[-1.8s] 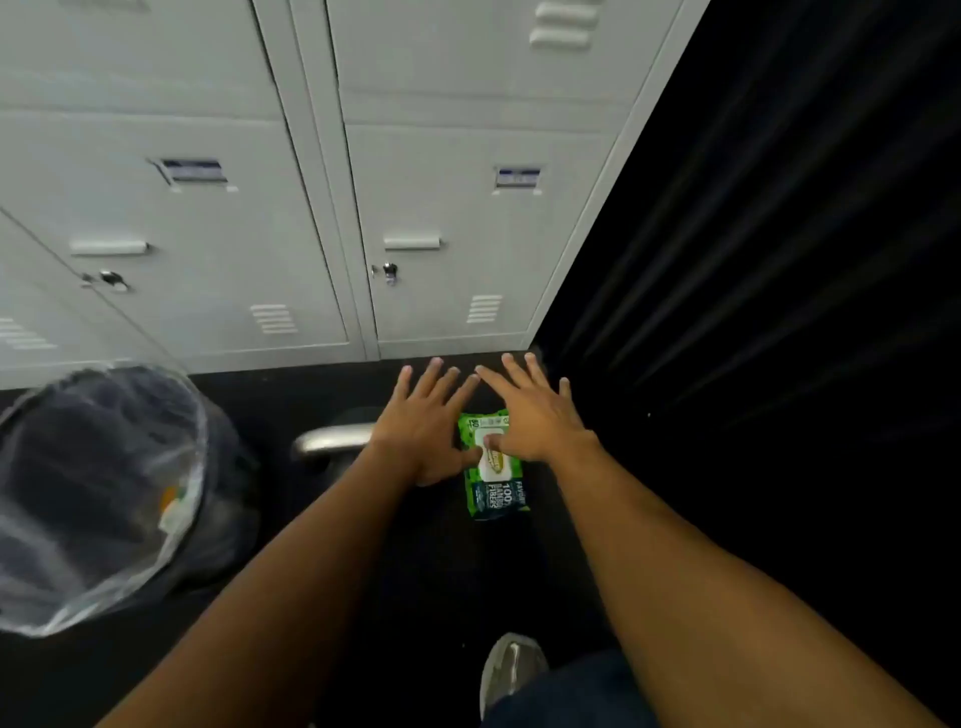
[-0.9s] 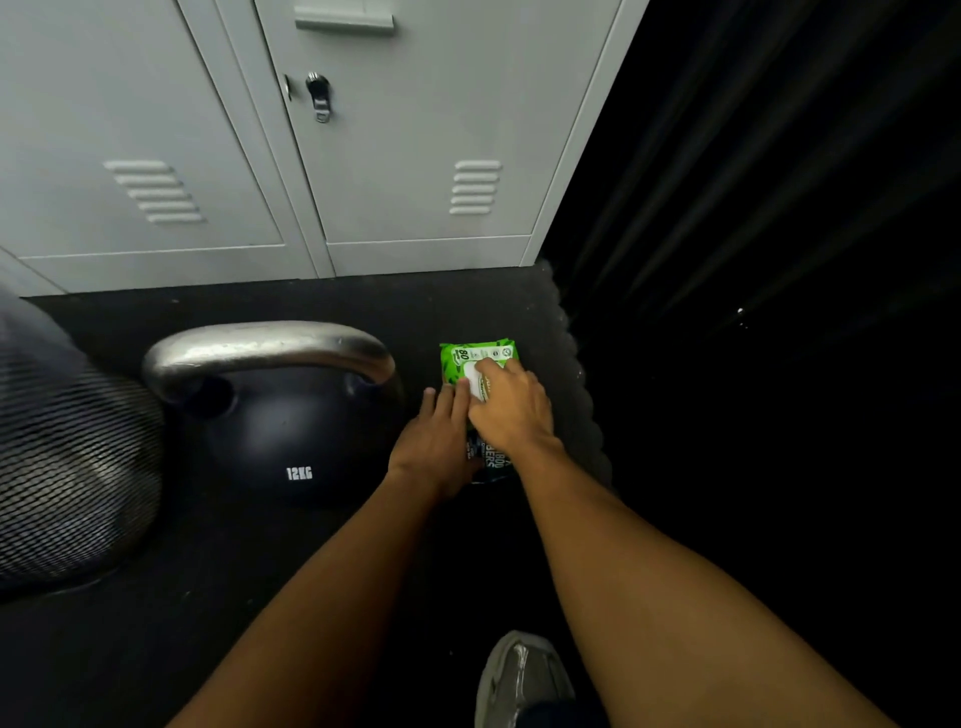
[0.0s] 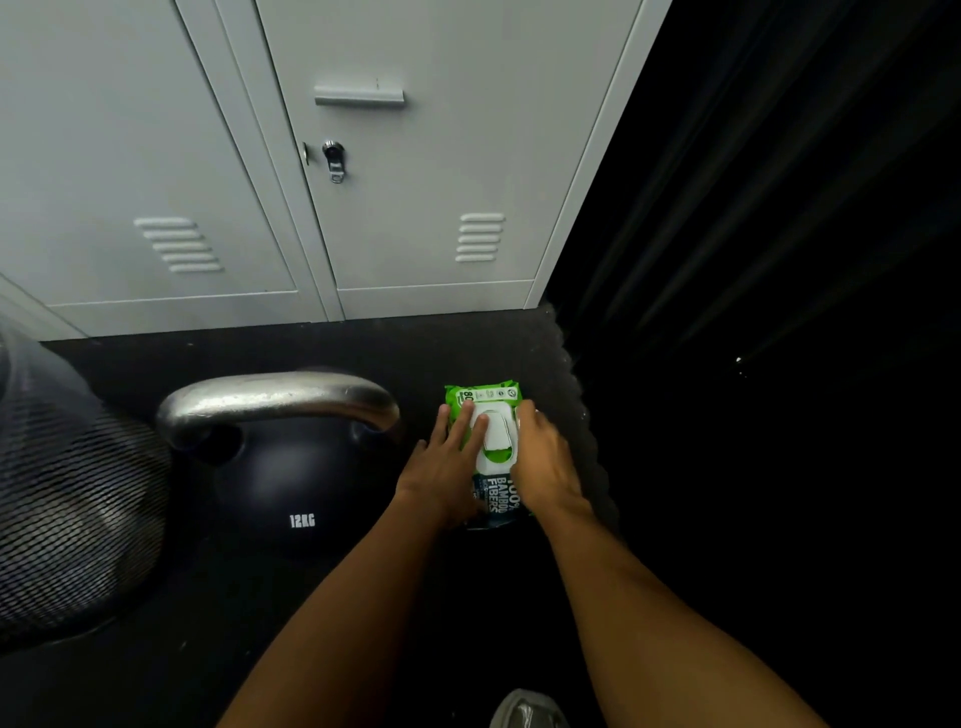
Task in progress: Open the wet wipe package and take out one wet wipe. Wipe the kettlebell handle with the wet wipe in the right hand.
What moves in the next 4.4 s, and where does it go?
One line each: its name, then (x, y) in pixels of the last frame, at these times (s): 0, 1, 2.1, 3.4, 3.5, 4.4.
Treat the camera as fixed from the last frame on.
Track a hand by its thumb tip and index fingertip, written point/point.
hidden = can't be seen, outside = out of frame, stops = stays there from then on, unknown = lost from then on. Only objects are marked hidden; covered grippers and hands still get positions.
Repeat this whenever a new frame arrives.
green wet wipe package: (488, 453) (490, 455) (494, 455) (492, 457) (493, 459) (479, 483)
white wet wipe: hidden hidden (513, 410) (565, 474) (562, 478) (533, 441)
left hand: (489, 504)/(482, 409) (487, 494)/(490, 398) (495, 479)/(482, 400) (492, 488)/(490, 406) (489, 498)/(477, 383) (531, 461)/(519, 403)
right hand: (513, 444)/(515, 415) (512, 459)/(489, 409) (537, 388)/(531, 386) (565, 418)/(552, 415) (554, 424)/(544, 422) (524, 379)/(516, 382)

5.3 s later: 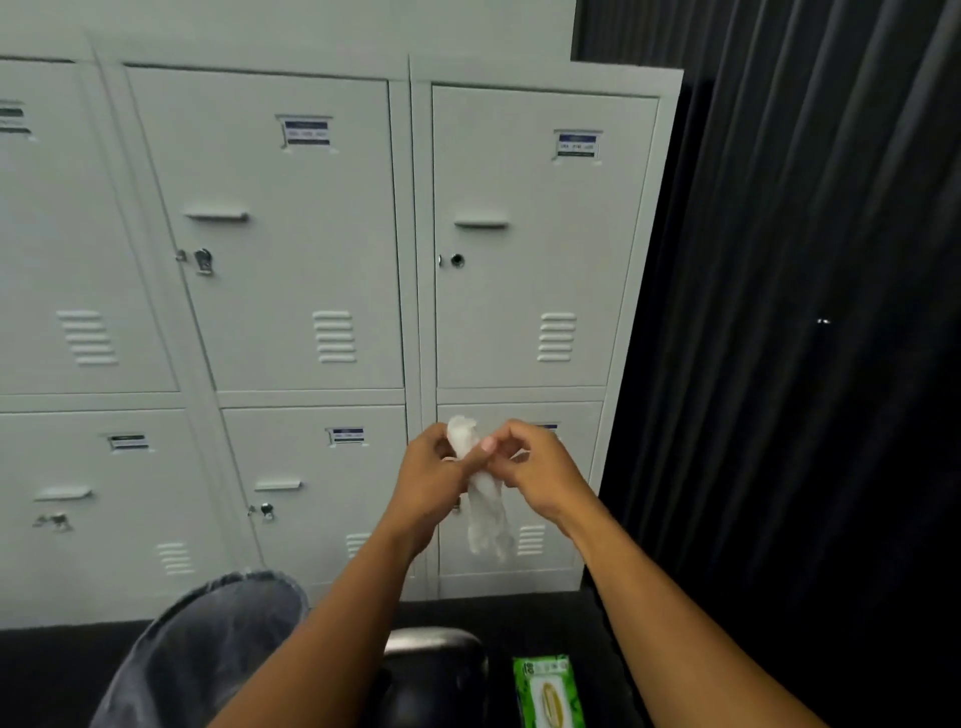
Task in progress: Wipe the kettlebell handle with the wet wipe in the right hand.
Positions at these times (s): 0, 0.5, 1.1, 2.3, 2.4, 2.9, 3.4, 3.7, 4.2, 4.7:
white wet wipe: (480, 491) (472, 453) (464, 465) (519, 636) (505, 645) (476, 648) (485, 675) (453, 620) (479, 663) (472, 666)
left hand: (493, 440)/(478, 436) (442, 418)/(456, 424) (435, 440)/(440, 416) outside/(437, 698) outside/(435, 704) outside/(440, 698) outside/(443, 694) stops
right hand: (480, 451)/(483, 454) (504, 404)/(495, 411) (489, 426)/(485, 429) (520, 619)/(535, 600) (505, 626)/(515, 600) (487, 616)/(463, 640) (495, 639)/(472, 654) (461, 616)/(445, 625) (485, 629)/(464, 652) (479, 654)/(472, 638)

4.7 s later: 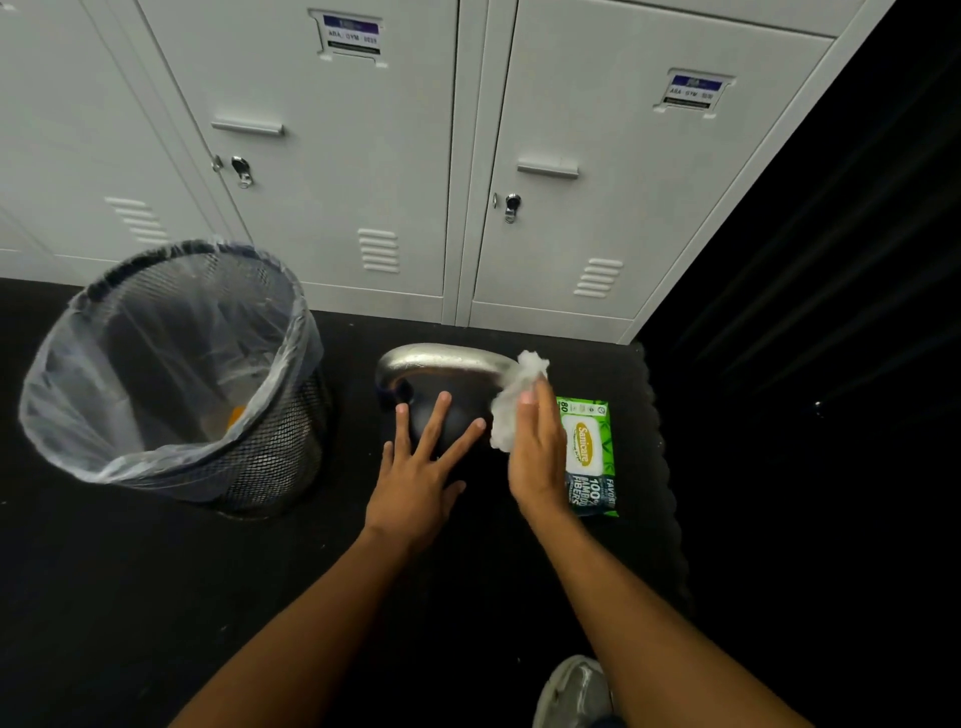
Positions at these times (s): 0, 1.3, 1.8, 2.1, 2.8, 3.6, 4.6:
right hand: (528, 389)/(517, 371) (520, 379)/(512, 347) (516, 414)/(509, 382) (494, 404)/(505, 362) (486, 394)/(506, 365) (493, 405)/(513, 337) (500, 397)/(506, 357)

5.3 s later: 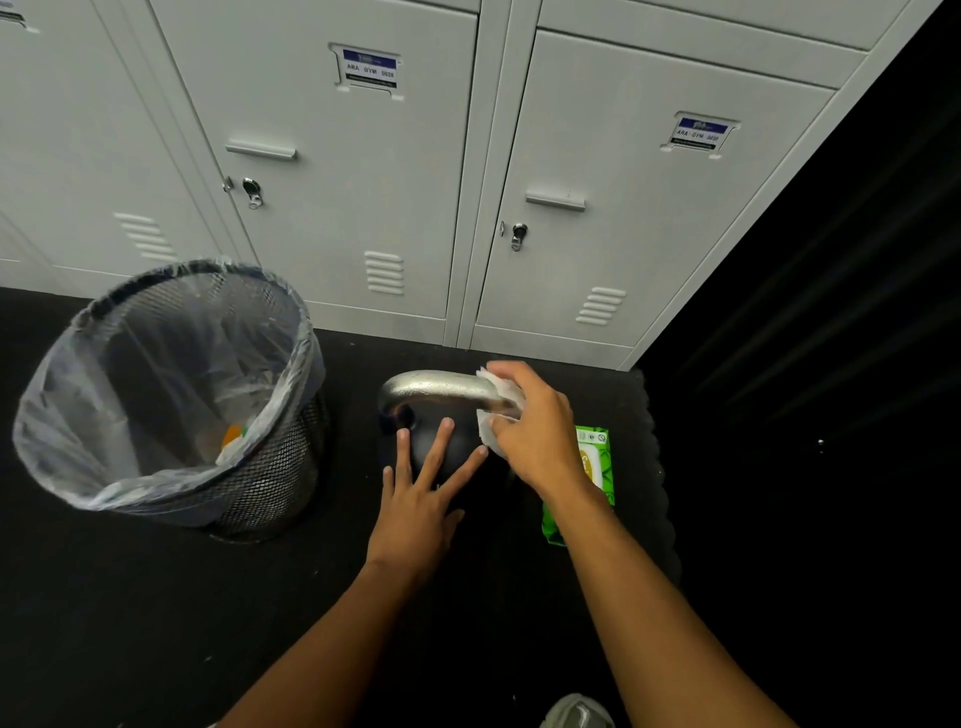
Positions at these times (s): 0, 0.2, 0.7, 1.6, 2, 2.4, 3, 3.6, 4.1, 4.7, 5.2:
white wet wipe: (494, 411) (502, 403) (481, 399) (498, 401) (502, 413) (510, 412) (483, 414) (471, 386) (499, 424) (509, 433) (504, 409)
right hand: (493, 417)/(487, 367) (535, 395)/(520, 369) (497, 364)/(486, 393) (518, 377)/(516, 354) (514, 392)/(507, 382) (522, 420)/(507, 386) (506, 375)/(488, 391) (493, 387)/(485, 354) (516, 369)/(498, 348) (540, 391)/(513, 396) (496, 433)/(507, 394)

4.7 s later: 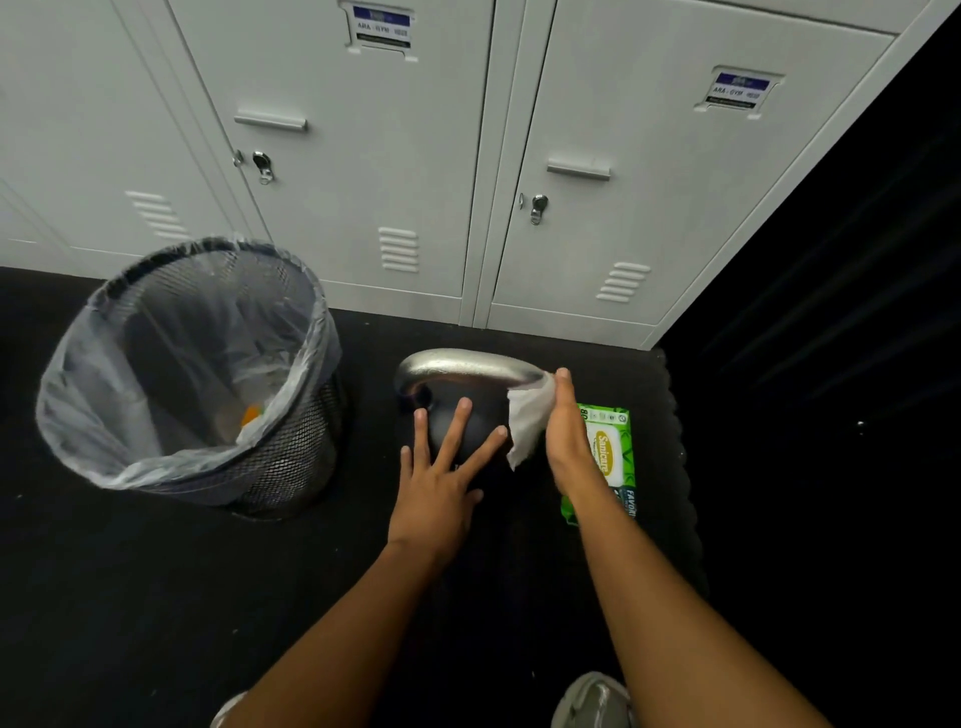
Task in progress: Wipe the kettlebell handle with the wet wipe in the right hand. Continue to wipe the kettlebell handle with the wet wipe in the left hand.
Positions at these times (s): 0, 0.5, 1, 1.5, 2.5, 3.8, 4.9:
white wet wipe: (529, 414) (524, 389) (511, 380) (531, 398) (519, 397) (527, 402) (480, 396)
left hand: (477, 490)/(500, 423) (478, 490)/(498, 423) (477, 490)/(498, 423) (478, 491)/(497, 423) (474, 491)/(498, 423) (474, 489)/(501, 422) (480, 376)/(460, 275)
right hand: (561, 370)/(532, 376) (515, 414)/(527, 374) (501, 393)/(509, 373) (506, 415)/(525, 388) (508, 402)/(518, 385) (533, 415)/(531, 366) (512, 373)/(512, 355)

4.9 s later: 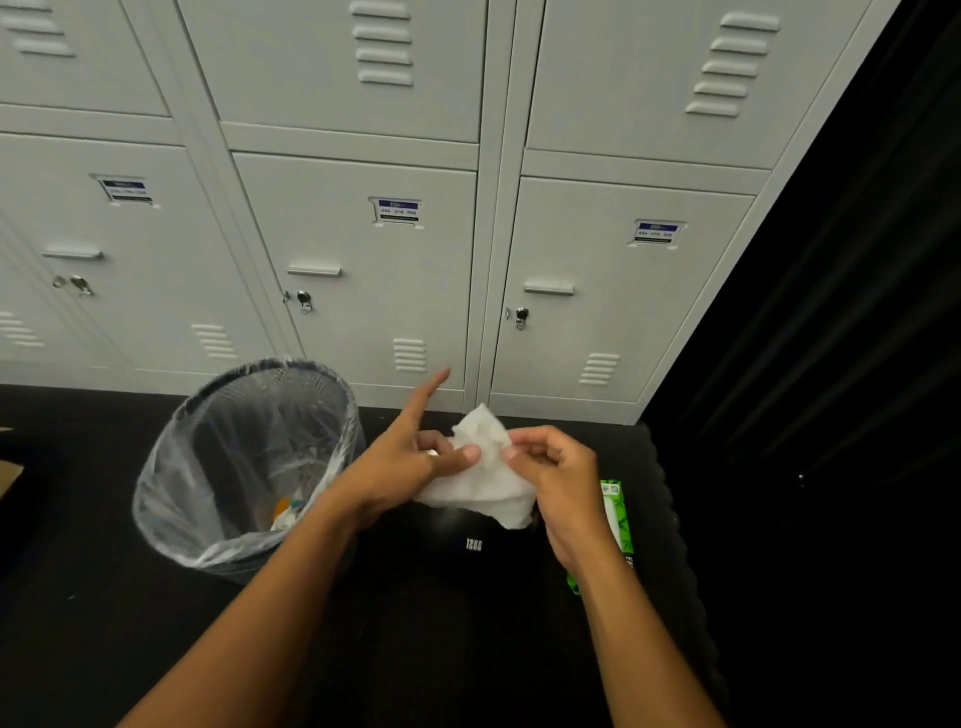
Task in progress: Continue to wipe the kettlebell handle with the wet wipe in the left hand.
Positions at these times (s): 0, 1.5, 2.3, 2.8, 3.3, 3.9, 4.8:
white wet wipe: (483, 471) (496, 463) (522, 461) (492, 452) (499, 456) (450, 453) (433, 454)
left hand: (482, 455)/(463, 380) (498, 447)/(498, 430) (525, 451)/(508, 444) (494, 449)/(486, 442) (497, 445)/(496, 441) (438, 452)/(444, 427) (407, 417)/(451, 440)
right hand: (507, 452)/(506, 437) (476, 563)/(464, 497) (484, 570)/(467, 507) (484, 570)/(464, 502) (489, 567)/(464, 501) stops

